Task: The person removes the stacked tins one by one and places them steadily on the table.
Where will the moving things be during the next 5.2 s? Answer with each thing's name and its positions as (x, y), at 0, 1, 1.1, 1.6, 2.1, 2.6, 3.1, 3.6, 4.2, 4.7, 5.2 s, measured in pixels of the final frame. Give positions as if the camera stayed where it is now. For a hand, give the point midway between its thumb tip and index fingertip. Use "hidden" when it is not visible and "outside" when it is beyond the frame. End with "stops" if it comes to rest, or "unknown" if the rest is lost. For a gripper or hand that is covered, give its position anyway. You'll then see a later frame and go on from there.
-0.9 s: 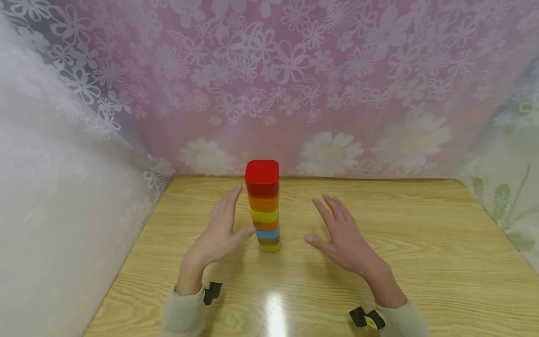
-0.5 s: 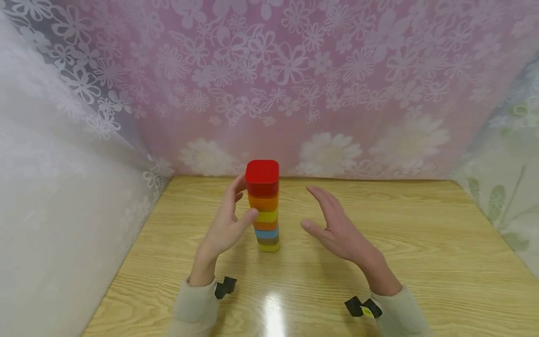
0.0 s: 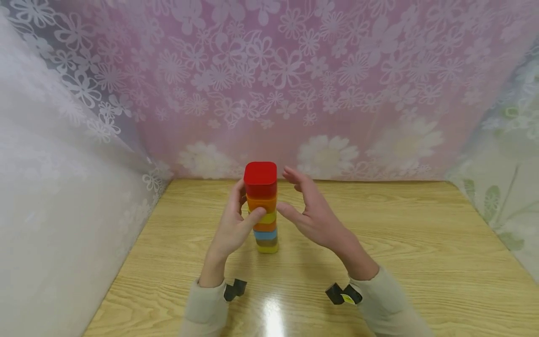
red square tin: (260, 179) (260, 179) (261, 178) (268, 177) (276, 177) (282, 178) (286, 182) (293, 187) (292, 200) stops
right hand: (286, 185) (275, 174) (275, 173) (282, 173) (289, 176) (293, 179) (296, 184) (302, 189) (302, 201) stops

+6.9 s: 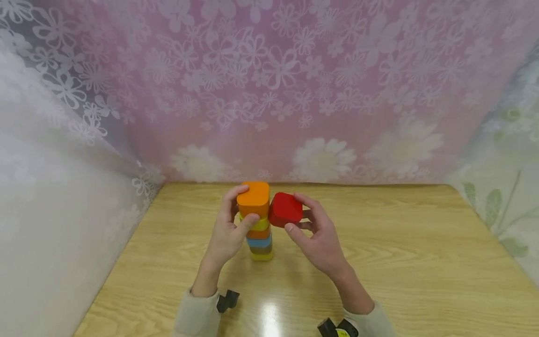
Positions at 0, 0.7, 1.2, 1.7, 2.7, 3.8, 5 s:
red square tin: (286, 210) (283, 215) (282, 220) (282, 228) (283, 237) (281, 245) (280, 248)
right hand: (295, 211) (292, 214) (291, 218) (290, 225) (290, 236) (290, 245) (290, 242)

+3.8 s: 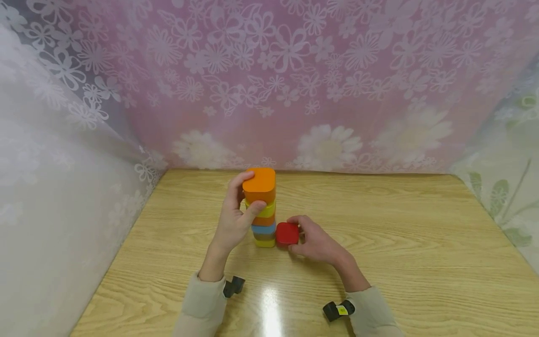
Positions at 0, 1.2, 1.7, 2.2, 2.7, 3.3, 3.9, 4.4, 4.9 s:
right hand: (294, 234) (294, 231) (293, 204) (277, 184) (271, 188) (271, 189) (270, 191) (272, 190) (275, 191)

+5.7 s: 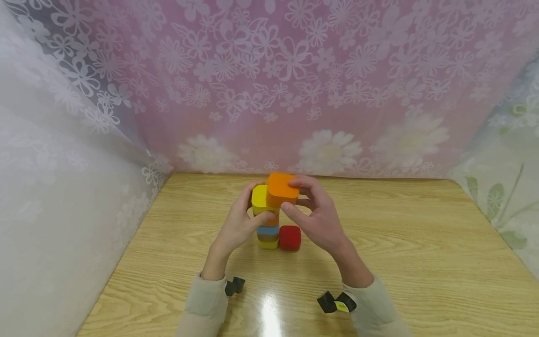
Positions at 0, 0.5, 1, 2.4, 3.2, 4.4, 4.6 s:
orange square tin: (282, 189) (289, 191) (296, 195) (298, 200) (298, 202) (304, 204) (305, 205)
right hand: (292, 196) (300, 198) (308, 201) (307, 205) (307, 208) (312, 212) (313, 212)

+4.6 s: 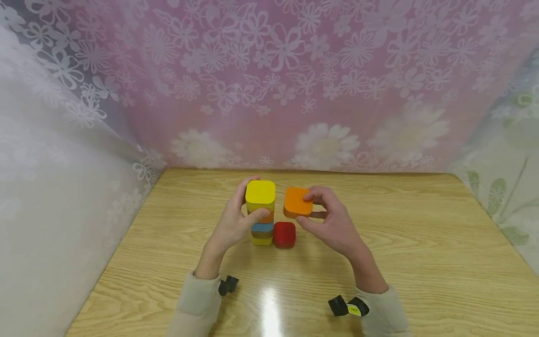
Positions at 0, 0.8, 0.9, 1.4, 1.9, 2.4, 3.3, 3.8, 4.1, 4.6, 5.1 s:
orange square tin: (298, 202) (301, 209) (300, 210) (303, 217) (308, 223) (308, 228) (305, 232) stops
right hand: (307, 210) (307, 210) (307, 210) (308, 216) (315, 223) (315, 228) (313, 231) (312, 233) stops

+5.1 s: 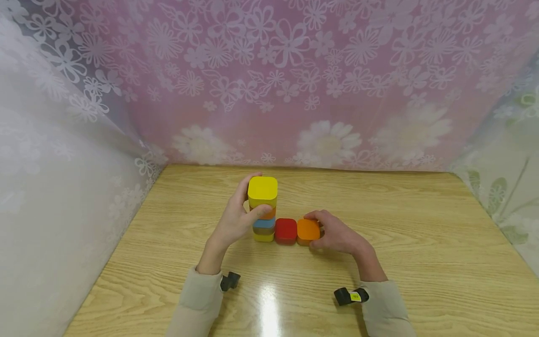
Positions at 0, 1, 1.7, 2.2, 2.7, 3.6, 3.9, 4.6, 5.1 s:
right hand: (312, 233) (308, 216) (303, 202) (283, 200) (277, 194) (272, 199) (272, 199) (274, 199) (280, 198)

